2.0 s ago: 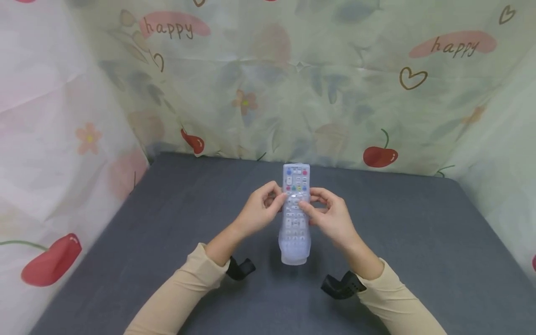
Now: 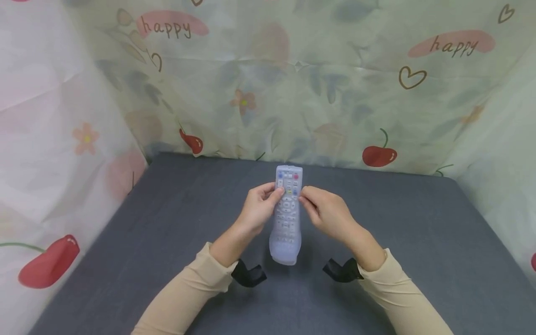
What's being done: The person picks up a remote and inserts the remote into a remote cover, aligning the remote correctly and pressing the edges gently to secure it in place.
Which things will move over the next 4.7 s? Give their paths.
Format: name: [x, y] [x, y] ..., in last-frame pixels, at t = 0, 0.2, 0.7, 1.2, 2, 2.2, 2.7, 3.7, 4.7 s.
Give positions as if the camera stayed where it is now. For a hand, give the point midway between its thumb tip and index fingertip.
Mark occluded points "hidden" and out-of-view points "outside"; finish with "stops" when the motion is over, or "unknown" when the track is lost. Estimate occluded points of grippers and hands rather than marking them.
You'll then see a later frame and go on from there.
white remote control: [286, 213] [285, 213] [286, 208] [290, 210] [295, 214] [295, 215] [295, 216] [296, 221] [292, 220]
translucent silicone remote cover: [286, 216] [285, 216] [286, 211] [290, 213] [294, 217] [295, 218] [295, 219] [296, 224] [292, 223]
left hand: [284, 186] [283, 186] [284, 181] [288, 184] [283, 195] [284, 196] [284, 201] [285, 197] [289, 199]

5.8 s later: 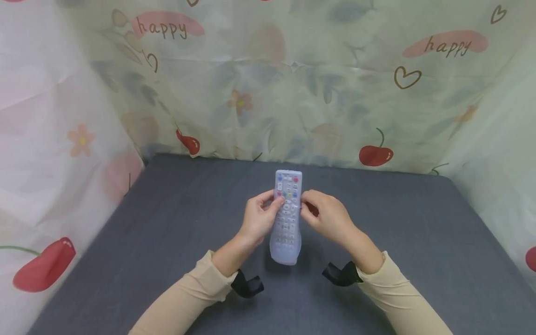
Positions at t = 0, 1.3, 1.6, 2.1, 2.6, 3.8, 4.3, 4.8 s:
white remote control: [286, 216] [288, 208] [288, 207] [291, 206] [298, 200] [292, 212] stops
translucent silicone remote cover: [286, 219] [288, 210] [288, 209] [291, 208] [298, 201] [292, 215] stops
right hand: [302, 206] [294, 203] [291, 206] [294, 203] [300, 200] [306, 193] [299, 198] [298, 199]

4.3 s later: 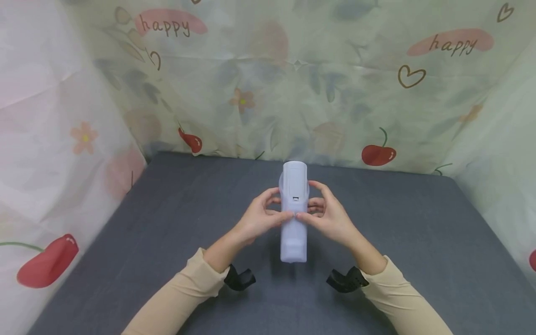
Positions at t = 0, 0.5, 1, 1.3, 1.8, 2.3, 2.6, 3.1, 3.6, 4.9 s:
white remote control: [294, 211] [294, 211] [290, 217] [291, 221] [291, 222] [291, 225] [290, 226] [292, 228] [293, 229] [299, 227]
translucent silicone remote cover: [294, 216] [293, 216] [290, 221] [291, 224] [291, 226] [291, 229] [290, 230] [292, 231] [293, 233] [299, 229]
left hand: [288, 199] [289, 201] [288, 190] [290, 194] [291, 196] [292, 199] [293, 198] [294, 195] [296, 195] [302, 198]
right hand: [301, 197] [300, 198] [297, 206] [299, 206] [306, 208] [307, 209] [307, 201] [309, 196] [311, 194] [318, 182]

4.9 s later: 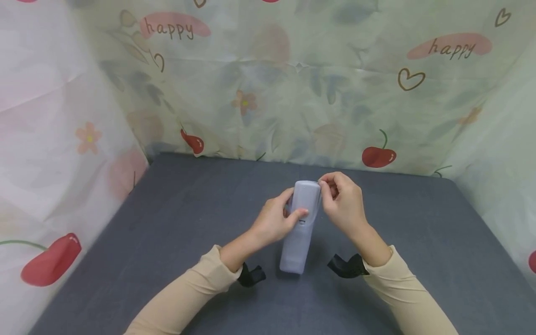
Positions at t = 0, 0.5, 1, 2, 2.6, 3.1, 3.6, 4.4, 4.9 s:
left hand: [303, 199] [303, 197] [303, 197] [296, 193] [289, 187] [287, 193] [288, 205] [287, 198] [285, 189]
right hand: [319, 183] [318, 185] [316, 186] [305, 184] [306, 186] [306, 190] [303, 197] stops

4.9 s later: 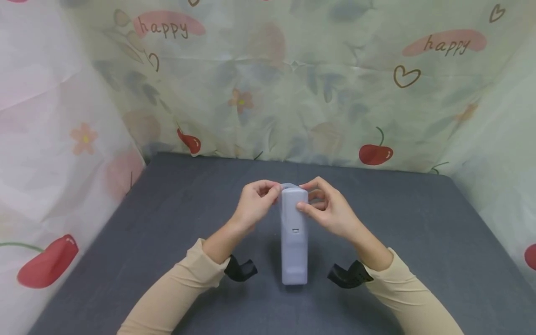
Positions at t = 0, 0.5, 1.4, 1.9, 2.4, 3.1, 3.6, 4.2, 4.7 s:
white remote control: [295, 235] [291, 232] [286, 231] [287, 228] [286, 227] stops
translucent silicone remote cover: [294, 234] [290, 232] [286, 230] [287, 227] stops
left hand: [281, 188] [279, 188] [280, 195] [279, 193] [280, 185] [287, 195] [288, 197] [287, 198] [286, 194]
right hand: [297, 198] [295, 199] [296, 195] [295, 191] [296, 192] [302, 185] [303, 187] [305, 187] [301, 190]

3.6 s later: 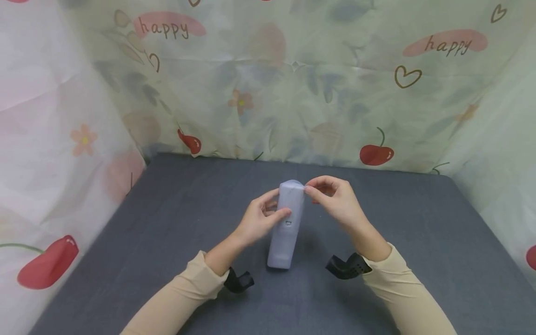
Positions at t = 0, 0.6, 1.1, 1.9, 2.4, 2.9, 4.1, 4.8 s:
left hand: [289, 198] [288, 199] [287, 194] [287, 196] [287, 192] [287, 191] [284, 190] [277, 182]
right hand: [304, 187] [306, 188] [302, 191] [304, 182] [294, 191] [294, 192] [296, 194] [290, 210]

